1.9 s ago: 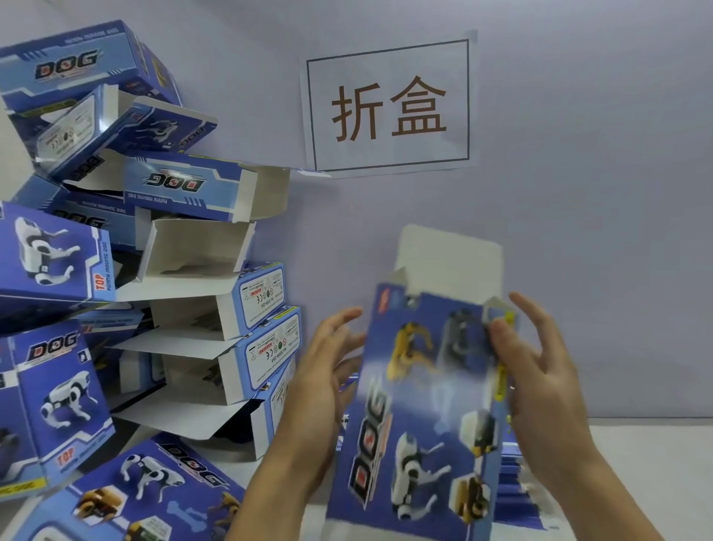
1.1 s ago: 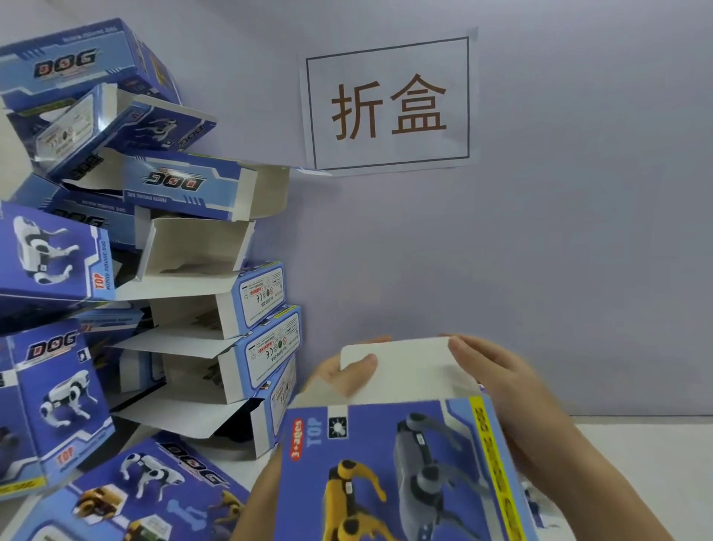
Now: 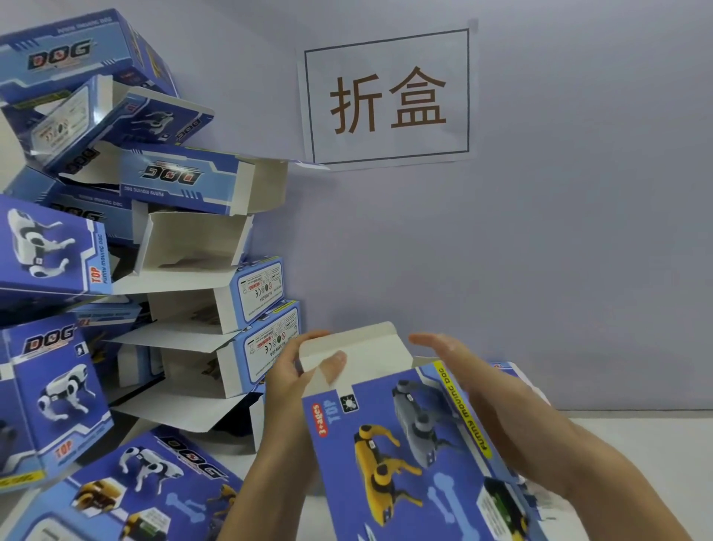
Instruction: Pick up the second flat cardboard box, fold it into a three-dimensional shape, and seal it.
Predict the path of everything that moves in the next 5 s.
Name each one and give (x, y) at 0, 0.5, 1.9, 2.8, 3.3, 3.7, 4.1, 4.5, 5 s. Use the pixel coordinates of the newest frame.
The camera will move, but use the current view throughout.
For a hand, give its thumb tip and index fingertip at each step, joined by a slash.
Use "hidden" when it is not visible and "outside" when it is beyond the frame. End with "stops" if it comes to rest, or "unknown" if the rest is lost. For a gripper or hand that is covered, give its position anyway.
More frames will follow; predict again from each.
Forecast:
blue robot dog cardboard box: (412, 452) (423, 410) (404, 431) (406, 425) (407, 426) (407, 425) (409, 426) (405, 425) (400, 424)
left hand: (343, 353)/(338, 337) (356, 315)/(392, 304) (343, 326)/(368, 327) (370, 334)/(376, 325) (370, 337)/(377, 329) (378, 335)/(386, 332) (394, 350)/(389, 338) (394, 356)/(383, 315) (390, 360)/(384, 343)
right hand: (417, 371)/(394, 352) (478, 311)/(481, 287) (451, 335)/(437, 328) (445, 345)/(438, 327) (440, 347)/(440, 330) (451, 350)/(443, 339) (449, 359)/(446, 349) (422, 355)/(435, 322) (435, 366)/(433, 350)

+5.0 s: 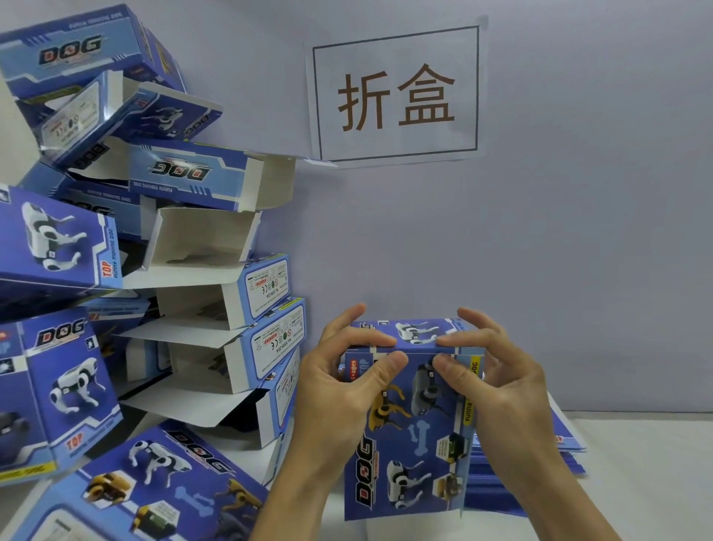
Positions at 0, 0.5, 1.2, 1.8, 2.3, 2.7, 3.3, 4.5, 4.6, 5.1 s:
blue robot dog cardboard box: (410, 422) (399, 416) (344, 334) (421, 340) (394, 440) (408, 454) (411, 462) (418, 468) stops
left hand: (399, 357)/(393, 340) (383, 333)/(367, 305) (258, 328)/(266, 326) (323, 330)/(322, 335) (346, 337)/(351, 328) (344, 376)/(348, 362) (366, 368)/(374, 390) (345, 376)/(365, 376) (343, 371)/(365, 383) (346, 375)/(373, 382)
right hand: (444, 364)/(443, 348) (430, 341)/(448, 302) (356, 365)/(353, 425) (439, 357)/(438, 339) (408, 417)/(415, 362) (407, 396)/(443, 329) (435, 388)/(431, 345) (457, 368)/(432, 368) (452, 368)/(434, 373) (451, 380)/(433, 376)

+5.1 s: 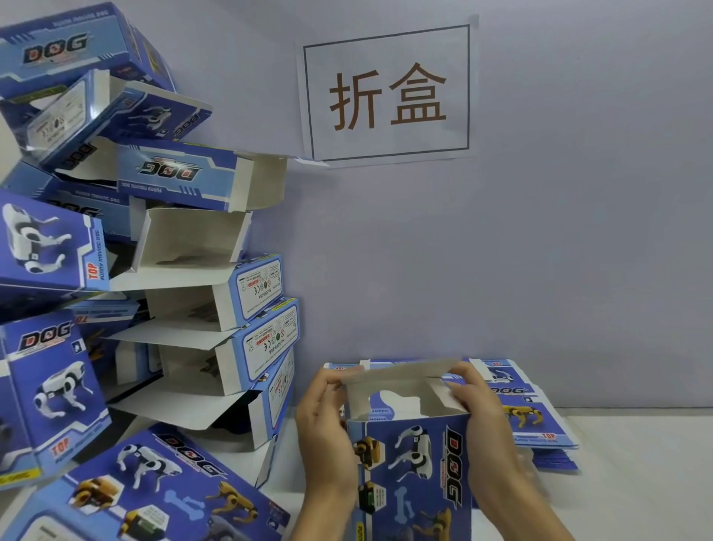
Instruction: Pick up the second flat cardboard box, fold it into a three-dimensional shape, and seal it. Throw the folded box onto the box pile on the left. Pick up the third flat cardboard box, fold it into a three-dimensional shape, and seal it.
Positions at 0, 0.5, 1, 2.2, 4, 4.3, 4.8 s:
blue robot dog cardboard box: (410, 469) (402, 466) (454, 447) (440, 473) hidden hidden hidden
blue robot dog box, initially flat: (507, 411) (507, 411) hidden hidden hidden (432, 409) (433, 390)
left hand: (338, 375)/(365, 382) (317, 367)/(327, 352) (341, 334)/(345, 332) (376, 358)/(382, 355) unknown
right hand: (444, 379)/(426, 376) (414, 376)/(428, 331) (461, 376)/(431, 370) (430, 370)/(425, 360) unknown

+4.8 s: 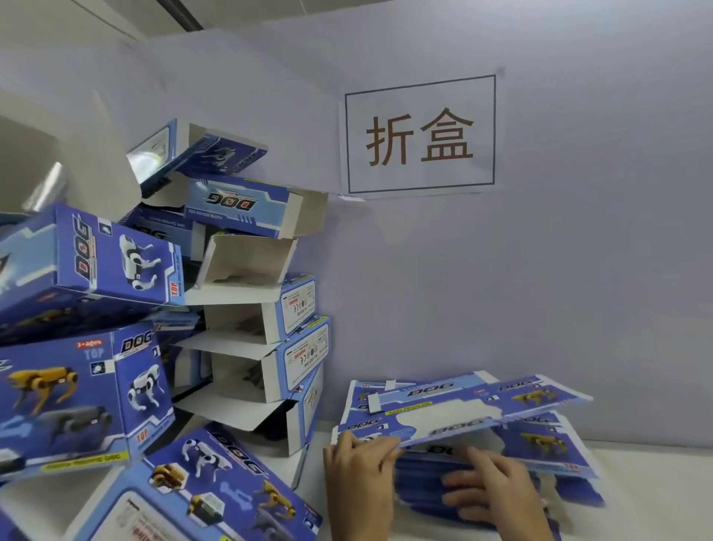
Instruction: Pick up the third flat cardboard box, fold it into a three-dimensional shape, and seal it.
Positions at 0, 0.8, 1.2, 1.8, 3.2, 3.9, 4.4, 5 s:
blue robot dog box, initially flat: (457, 411) (469, 390) (455, 389) (443, 388) (470, 330) (438, 403) (442, 432) (423, 442)
left hand: (409, 474)/(407, 447) (398, 398)/(343, 360) (415, 397)/(384, 363) (439, 395)/(422, 366) (484, 399)/(438, 306) (413, 372)/(378, 329) (434, 391)/(403, 358) (420, 369)/(372, 319)
right hand: (465, 447)/(455, 458) (507, 406)/(507, 393) (482, 401)/(489, 374) (453, 382)/(457, 357) (437, 342)/(459, 308) (464, 398)/(452, 354) (464, 377)/(465, 358) (432, 388)/(460, 336)

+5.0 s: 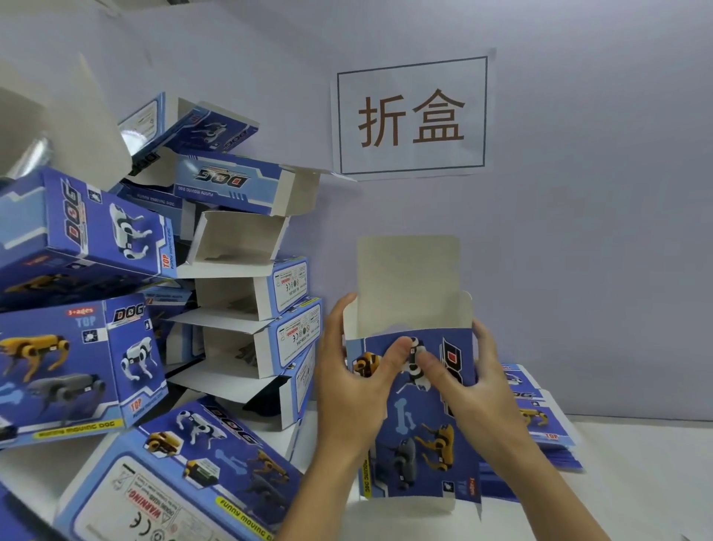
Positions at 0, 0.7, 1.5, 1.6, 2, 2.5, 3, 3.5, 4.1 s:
blue robot dog box, initially flat: (414, 407) (420, 405) (419, 412) (422, 414) (425, 420) (426, 423) (424, 422) (414, 418) (444, 403)
left hand: (413, 335)/(365, 291) (393, 316)/(386, 313) (344, 329)/(364, 328) (349, 322)/(374, 328) (363, 329)/(361, 295) (361, 325)/(375, 292) (361, 318)/(381, 309) (339, 318)/(366, 320) (352, 313)/(365, 305)
right hand: (423, 357)/(451, 309) (429, 354)/(466, 284) (451, 308)/(415, 316) (446, 315)/(425, 324) (456, 327)/(462, 296) (450, 333)/(447, 295) (454, 328)/(458, 316) (473, 322)/(436, 323) (486, 314)/(496, 272)

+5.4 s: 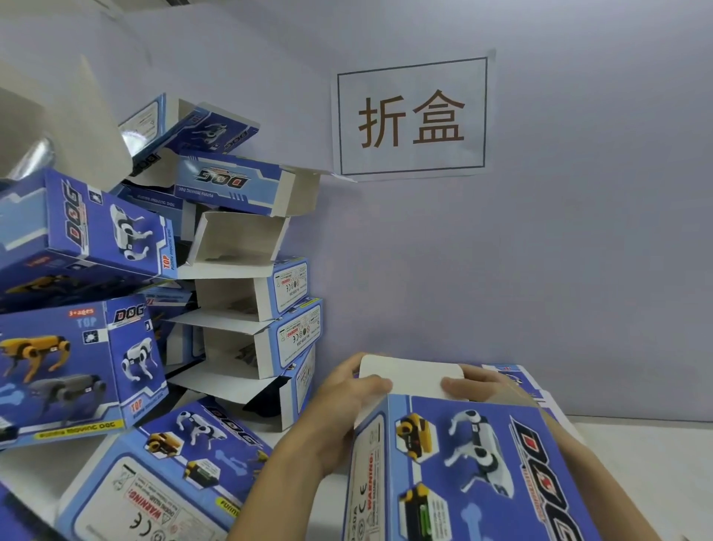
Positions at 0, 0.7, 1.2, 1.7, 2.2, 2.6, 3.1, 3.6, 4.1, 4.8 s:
blue robot dog box, initially flat: (462, 469) (459, 468) (443, 444) (472, 378) (408, 410) (412, 422) stops
left hand: (389, 382)/(391, 372) (393, 376)/(393, 363) (346, 346)/(339, 336) (338, 316)/(346, 313) (372, 306)/(376, 314) (350, 317)/(358, 341) (355, 326)/(364, 298) (374, 322)/(374, 328) (379, 320)/(376, 322) (389, 343)/(393, 333)
right hand: (437, 383)/(428, 382) (424, 386)/(420, 369) (459, 326)/(412, 349) (516, 310)/(506, 283) (431, 356)/(440, 297) (449, 311)/(417, 322) (446, 338)/(438, 312) (446, 331)/(427, 327) (441, 333)/(433, 326) (453, 357)/(443, 349)

